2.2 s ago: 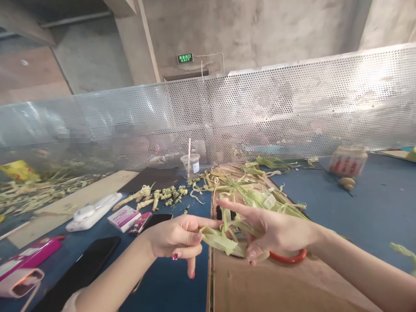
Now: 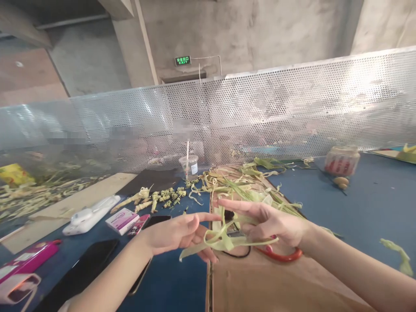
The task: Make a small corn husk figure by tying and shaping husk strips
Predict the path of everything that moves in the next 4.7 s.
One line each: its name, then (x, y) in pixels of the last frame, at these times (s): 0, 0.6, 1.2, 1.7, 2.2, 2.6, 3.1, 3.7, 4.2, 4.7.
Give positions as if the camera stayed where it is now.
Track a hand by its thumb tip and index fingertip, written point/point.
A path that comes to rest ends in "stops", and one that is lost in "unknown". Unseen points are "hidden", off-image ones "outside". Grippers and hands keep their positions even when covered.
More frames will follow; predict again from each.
knotted pale green corn husk strip: (224, 234) (220, 240) (220, 239) (220, 240) (219, 236) (217, 224) (216, 225) (218, 227) (223, 230) (228, 231)
left hand: (202, 218)/(224, 220) (225, 222)/(237, 243) (225, 228)/(229, 243) (228, 228)/(234, 240) (226, 229)/(227, 239) (225, 228)/(221, 231) (228, 235)/(223, 230) (229, 242)/(227, 229) (230, 246)/(229, 229) (229, 254)/(234, 234)
right hand: (251, 240)/(222, 203) (244, 249)/(216, 214) unknown

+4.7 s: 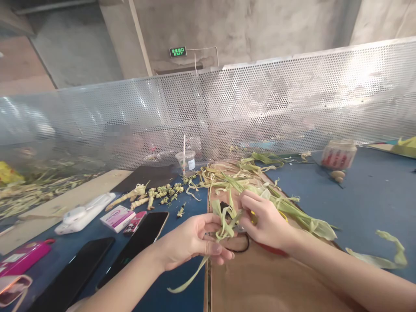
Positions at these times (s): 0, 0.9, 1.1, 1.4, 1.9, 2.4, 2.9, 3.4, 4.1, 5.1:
knotted pale green corn husk strip: (226, 227) (227, 231) (224, 233) (224, 239) (219, 234) (218, 234) (219, 231) (214, 222) (219, 228) (211, 212)
left hand: (227, 250)/(231, 229) (230, 242)/(238, 239) (228, 229)/(234, 244) (230, 235)/(235, 250) (226, 223)/(232, 241) (224, 221)/(227, 240) (223, 224)/(224, 242) (219, 212)/(224, 220) (225, 223)/(228, 239) (214, 209)/(220, 218)
right hand: (247, 215)/(252, 219) (224, 217)/(230, 231) (223, 220)/(230, 236) (223, 220)/(233, 238) (226, 218)/(229, 232) (226, 222)/(228, 228) (230, 214)/(234, 222) (230, 223)/(220, 216) (232, 223)/(229, 229) (226, 218)/(232, 224)

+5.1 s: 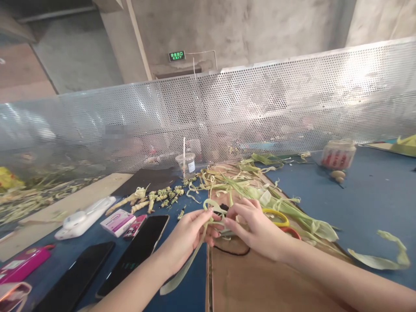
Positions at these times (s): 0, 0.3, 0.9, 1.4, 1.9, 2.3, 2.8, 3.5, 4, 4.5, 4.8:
knotted pale green corn husk strip: (211, 215) (214, 214) (212, 212) (219, 216) (220, 217) (218, 216) (217, 221) (212, 222) (212, 217) (218, 222) (221, 229)
left hand: (214, 212)/(221, 221) (221, 219)/(220, 224) (212, 207)/(219, 213) (223, 227)/(228, 219) (223, 226)/(225, 218) (221, 220)/(225, 217) (217, 212)/(227, 218) (209, 208)/(216, 220) (206, 205)/(212, 217) (213, 210)/(222, 224) (222, 219)/(227, 234)
right hand: (227, 221)/(233, 227) (229, 218)/(233, 225) (230, 229)/(222, 223) (229, 248)/(221, 247) (223, 269)/(211, 264) (223, 278)/(214, 274) (231, 234)/(226, 226) (228, 226)/(227, 230) (233, 221)/(231, 227) (231, 215)/(228, 225) (225, 217)/(226, 231)

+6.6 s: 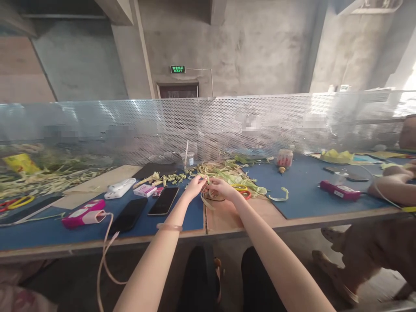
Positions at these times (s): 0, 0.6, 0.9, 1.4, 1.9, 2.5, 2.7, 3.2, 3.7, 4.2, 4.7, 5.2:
left hand: (208, 179)/(208, 180) (210, 186)/(210, 179) (211, 189)/(212, 181) (211, 192)/(213, 181) (210, 188)/(212, 181) (207, 179)/(208, 184) (208, 181)/(207, 183) (208, 183)/(206, 184) (209, 183)/(209, 185) (211, 188)/(210, 188) (208, 180)/(208, 185) (208, 180)/(208, 184)
right hand: (206, 187)/(204, 184) (210, 184)/(209, 183) (209, 185)/(210, 188) (210, 184)/(212, 186) (212, 180)/(210, 183) (210, 183)/(212, 178) (210, 184)/(211, 178) (211, 183)/(214, 175) (210, 181)/(208, 184) (211, 181)/(210, 183) (208, 184)/(206, 185) (209, 181)/(207, 185)

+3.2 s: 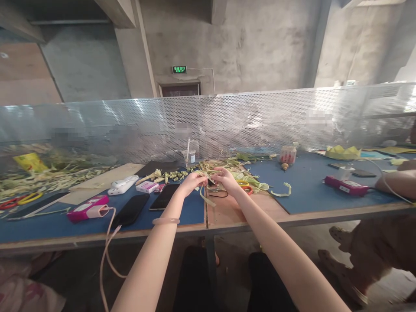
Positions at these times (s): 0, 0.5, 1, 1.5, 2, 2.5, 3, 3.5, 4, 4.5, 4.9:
right hand: (212, 177)/(215, 171) (210, 176)/(209, 179) (211, 176)/(211, 178) (209, 178)/(207, 180) (209, 176)/(207, 180) (208, 178)/(209, 181) (209, 178)/(211, 181) stops

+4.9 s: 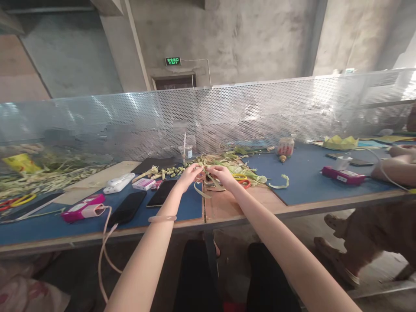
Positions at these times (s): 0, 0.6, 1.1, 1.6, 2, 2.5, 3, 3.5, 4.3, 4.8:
left hand: (204, 168)/(204, 169) (207, 175)/(208, 175) (208, 176)/(210, 177) (207, 172)/(210, 179) (205, 173)/(205, 176) (204, 173)/(204, 174) (201, 167)/(203, 173) (203, 172)/(203, 173) (206, 182)/(205, 184) (204, 181)/(205, 183)

